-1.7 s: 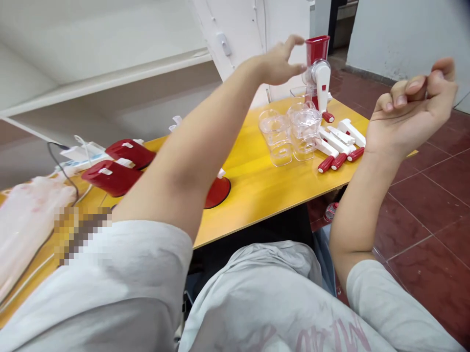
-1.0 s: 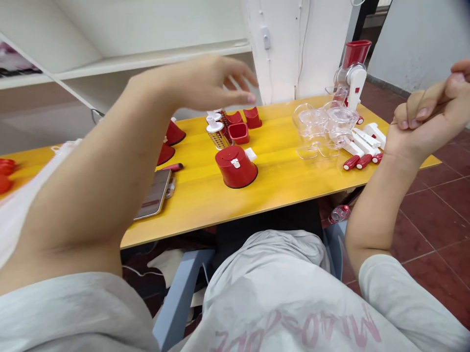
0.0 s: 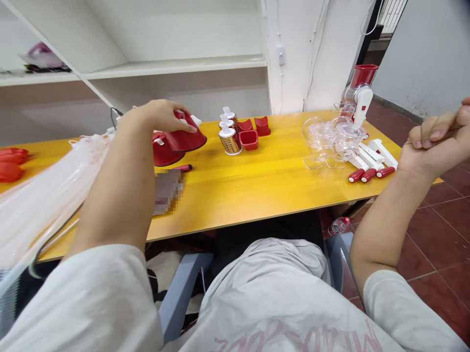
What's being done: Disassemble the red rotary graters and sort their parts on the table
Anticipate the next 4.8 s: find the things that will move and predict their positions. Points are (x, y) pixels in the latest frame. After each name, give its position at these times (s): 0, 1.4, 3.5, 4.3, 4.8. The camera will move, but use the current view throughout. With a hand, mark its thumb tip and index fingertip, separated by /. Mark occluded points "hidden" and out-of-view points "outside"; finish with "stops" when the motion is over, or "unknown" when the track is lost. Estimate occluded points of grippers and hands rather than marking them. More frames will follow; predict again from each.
red grater base: (186, 134) (199, 128) stops
rotary grater body with clear housing and red base: (355, 103) (355, 103) hidden hidden (249, 145)
red food pusher: (363, 75) (363, 75) hidden hidden (244, 95)
white crank handle with red grip: (361, 110) (361, 110) hidden hidden (219, 175)
left hand: (205, 128)/(192, 118) (319, 75)/(315, 39) unknown
right hand: (462, 115)/(465, 106) (452, 115)/(460, 108) outside unknown

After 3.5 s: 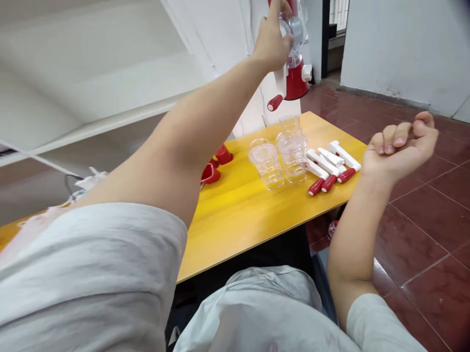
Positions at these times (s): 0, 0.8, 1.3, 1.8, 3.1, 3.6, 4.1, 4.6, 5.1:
rotary grater body with clear housing and red base: hidden hidden (156, 206) (179, 202) (156, 200) (155, 204) (160, 201) (156, 203) (179, 189)
red food pusher: hidden hidden outside (48, 215) outside (207, 176) (203, 177) (199, 177) (135, 213)
white crank handle with red grip: hidden hidden (126, 251) (153, 233) (164, 255) (161, 252) (167, 246) (166, 243) (186, 218)

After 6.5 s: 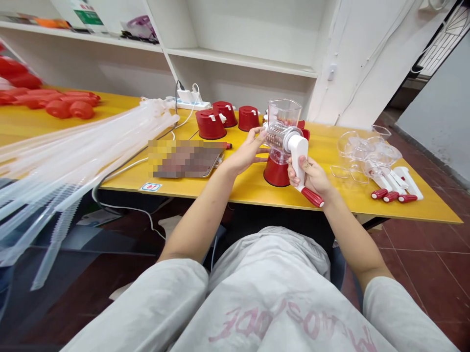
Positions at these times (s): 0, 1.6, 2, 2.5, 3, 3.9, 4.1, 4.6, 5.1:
white crank handle with red grip: (300, 167) (288, 183) (283, 207) (286, 209) (284, 210) (280, 214) (278, 216) (281, 210) (277, 209)
left hand: (270, 128)/(267, 132) (286, 179)/(289, 174) (279, 196)/(290, 195) (286, 198)/(290, 194) (281, 195)/(289, 194) (289, 193)/(288, 196) (288, 192)/(288, 199) (280, 195)/(299, 184) unknown
right hand: (299, 153)/(290, 162) (281, 207)/(283, 179) (286, 190)/(291, 188) (290, 189)/(298, 194) (290, 190)/(298, 195) (289, 198)/(301, 198) (290, 198)/(302, 200) (296, 196)/(300, 191) (291, 202)/(292, 196)

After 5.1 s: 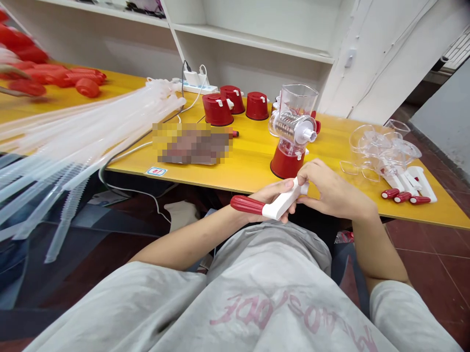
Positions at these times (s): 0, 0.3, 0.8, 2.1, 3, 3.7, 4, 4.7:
white crank handle with red grip: (281, 201) (282, 190) (286, 167) (282, 176) (282, 171) (274, 165) (276, 168) (283, 181)
right hand: (297, 196)/(299, 190) (299, 191)/(305, 185) (308, 180)/(315, 172) (294, 188)/(307, 178) (296, 188)/(299, 177) (294, 182)/(288, 175) (294, 187)/(296, 177) (294, 194)/(297, 179)

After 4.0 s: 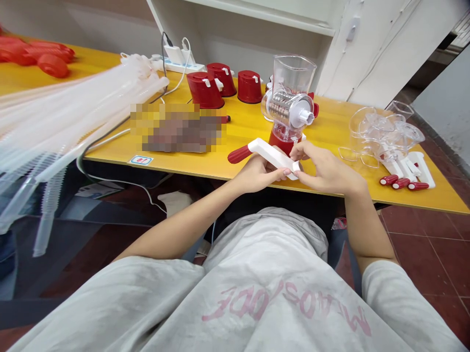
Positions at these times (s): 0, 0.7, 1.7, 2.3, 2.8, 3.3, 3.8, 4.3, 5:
white crank handle with red grip: (270, 154) (279, 169) (269, 154) (265, 150) (270, 155) (274, 162) (274, 158) stops
left hand: (295, 173)/(288, 165) (302, 184)/(290, 175) (294, 171)/(282, 165) (289, 167)/(279, 162) (294, 172)/(286, 158) (296, 182)/(282, 170) (298, 180)/(286, 168) (295, 176)/(287, 167) (294, 175)/(285, 165)
right hand: (290, 175)/(292, 164) (291, 183)/(293, 167) (289, 174)/(276, 162) (284, 167)/(272, 158) (289, 173)/(281, 157) (286, 183)/(287, 166) (292, 173)/(280, 161) (293, 176)/(277, 161) (290, 178)/(284, 161)

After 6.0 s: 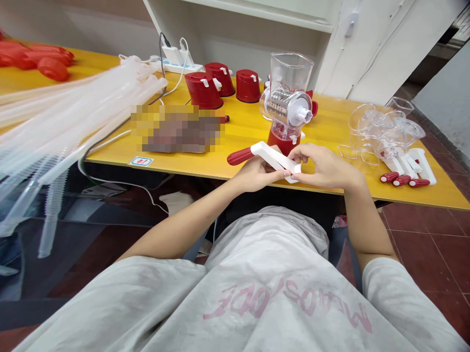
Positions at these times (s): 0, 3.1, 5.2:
white crank handle with red grip: (272, 157) (268, 159) (431, 172)
left hand: (295, 175)/(282, 166) (288, 177)/(277, 175) (288, 180)/(296, 167)
right hand: (292, 177)/(288, 166) (386, 222)/(378, 194) (434, 186)/(442, 184)

